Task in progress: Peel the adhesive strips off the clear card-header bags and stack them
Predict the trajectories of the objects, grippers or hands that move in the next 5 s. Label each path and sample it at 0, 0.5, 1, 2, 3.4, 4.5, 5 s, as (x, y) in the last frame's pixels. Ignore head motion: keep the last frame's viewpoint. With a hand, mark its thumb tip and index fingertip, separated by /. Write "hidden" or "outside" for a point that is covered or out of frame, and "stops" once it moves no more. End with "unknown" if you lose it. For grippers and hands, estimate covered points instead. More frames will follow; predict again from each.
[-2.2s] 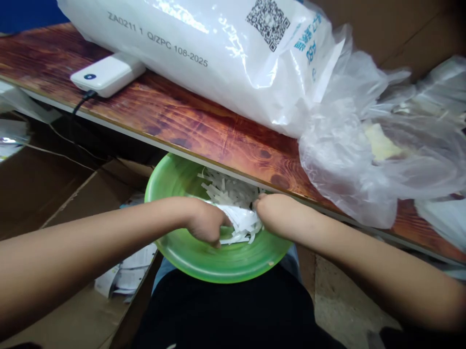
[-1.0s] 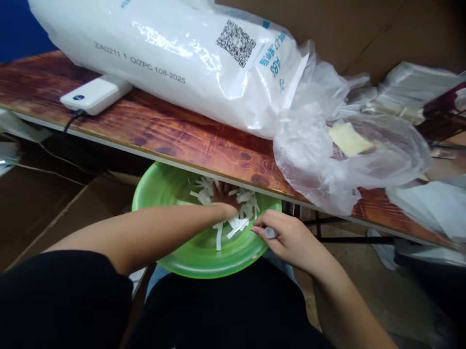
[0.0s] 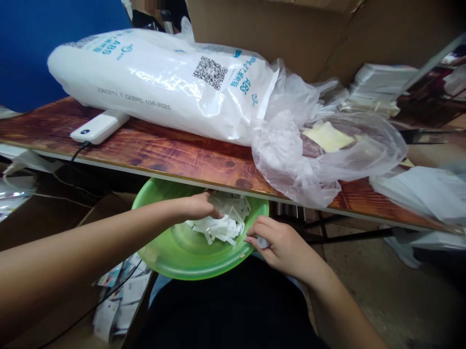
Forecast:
green plastic basin: (199, 228) (196, 229) (193, 231) (226, 230) (256, 222) stops
pile of white backing strips: (221, 220) (249, 223) stops
small clear vial with white cap: (262, 242) (272, 230) (281, 228) (303, 231) hidden (324, 165) (324, 165)
crumpled translucent plastic bag: (324, 155) (324, 155) (324, 155) (324, 155) (330, 135) (334, 138) (334, 138)
stack of clear self-seal bags: (413, 196) (413, 196) (413, 196) (413, 196) (413, 196) (413, 196) (401, 186)
left hand: (223, 215)/(218, 196) (216, 187)/(218, 201) (217, 184)/(234, 199) (263, 179)/(263, 170) (309, 164)/(296, 149) (289, 205)/(296, 182) (285, 202)/(295, 181)
right hand: (252, 240)/(248, 242) (250, 229)/(249, 231) (273, 201)/(265, 212) (296, 243)/(296, 235) (330, 150)/(335, 141) (347, 168)/(356, 156) (433, 189)/(454, 186)

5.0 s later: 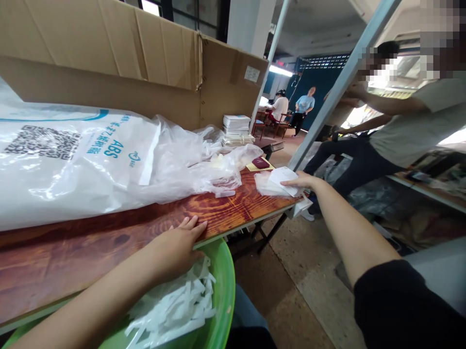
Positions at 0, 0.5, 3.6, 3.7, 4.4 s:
stack of clear self-seal bags: (274, 186) (274, 187) hidden (99, 252) (73, 264)
left hand: (199, 252)/(206, 222) (215, 229)/(207, 230) unknown
right hand: (283, 184)/(289, 178) (284, 189)/(288, 178) (277, 193)/(274, 184) (277, 194)/(273, 185) (283, 188)/(278, 181)

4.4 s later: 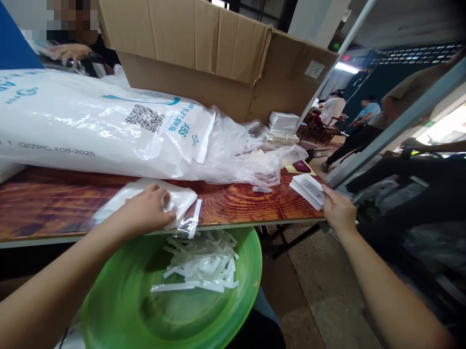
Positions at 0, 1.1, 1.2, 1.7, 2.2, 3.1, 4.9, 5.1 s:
printed header card: (312, 189) (194, 212) (192, 217) (188, 208) (185, 221) (239, 222) (235, 201) (235, 201)
printed header card: hidden hidden hidden hidden hidden hidden (314, 187) (322, 168)
clear self-seal bag: (164, 207) (162, 208) (163, 210) (170, 206) (181, 216) (236, 215) (237, 207) (237, 207)
left hand: (173, 211)/(168, 202) (168, 204)/(171, 203) (167, 204)/(169, 204) (168, 200)/(164, 210) (169, 199)/(164, 205) (232, 211)/(224, 218) unknown
right hand: (327, 196)/(322, 187) (201, 222)/(194, 220) (197, 229)/(191, 226) (185, 221)/(173, 219) (183, 241)/(191, 246) (244, 232)/(237, 227) (332, 197)/(324, 192) (332, 184)/(330, 177)

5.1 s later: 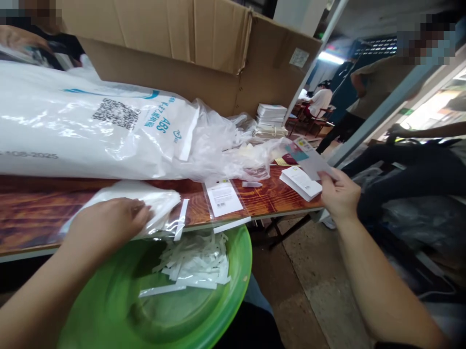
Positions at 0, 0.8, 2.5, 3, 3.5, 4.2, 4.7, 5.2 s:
stack of clear self-seal bags: hidden (110, 208) hidden hidden (128, 208) (119, 210) stops
printed header card: (309, 158) (170, 207) (223, 197) stops
printed header card: hidden hidden hidden (302, 178) (294, 149) (178, 213) (170, 203) (153, 199)
clear self-seal bag: hidden (155, 210) (224, 201) stops
right hand: (318, 173)/(317, 166) (168, 218)/(170, 223) (305, 190)/(305, 183) (313, 181)/(310, 185) (313, 166)/(311, 162) (181, 230)/(184, 230) (157, 220)/(159, 226) (154, 214)/(152, 218)

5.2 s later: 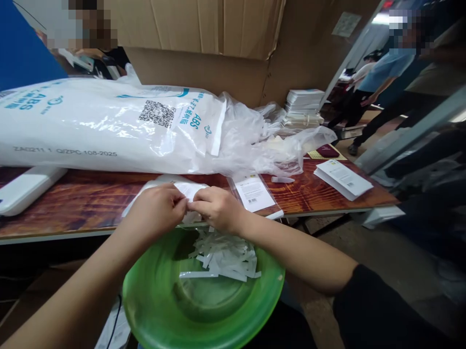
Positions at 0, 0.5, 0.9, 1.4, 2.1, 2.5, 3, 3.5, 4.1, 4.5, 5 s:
small clear vial with white cap: (282, 179) (280, 179) (283, 183) (284, 199) (270, 199) hidden hidden hidden hidden hidden hidden
crumpled translucent plastic bag: (288, 151) (288, 151) (288, 151) (288, 151) (288, 151) (288, 151) (282, 151) (280, 154) (278, 157) (285, 154) (285, 154)
printed header card: (188, 192) (205, 193) (175, 189) stops
clear self-seal bag: (182, 201) (194, 202) (181, 193) stops
pair of small white-capped vials: hidden hidden hidden hidden hidden hidden hidden hidden hidden (289, 177) (272, 197)
left hand: (187, 199)/(185, 207) (219, 197)/(213, 191) (257, 209)/(258, 201) (262, 197)/(261, 197) (257, 196)/(256, 174) (256, 199)/(253, 170) (254, 201)/(254, 176) stops
right hand: (192, 207)/(190, 210) (283, 184)/(280, 180) (288, 187)/(285, 183) (295, 201)/(289, 193) (278, 200)/(277, 203) (272, 187)/(266, 182) (279, 127)/(280, 127) unknown

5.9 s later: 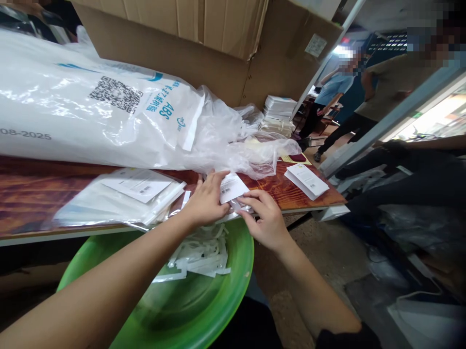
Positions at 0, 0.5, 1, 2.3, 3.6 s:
printed header card: (232, 187) (230, 186) (231, 191) (233, 189) (255, 236)
clear self-seal bag: (233, 196) (230, 195) (232, 198) (234, 198) (259, 226)
left hand: (227, 203)/(229, 174) (224, 204)/(229, 174) (230, 206)/(230, 180) (225, 202)/(230, 183) (265, 189)/(257, 186)
right hand: (242, 210)/(238, 201) (233, 204)/(232, 207) (236, 205)/(230, 181) (244, 197)/(232, 185) (275, 207)/(270, 216)

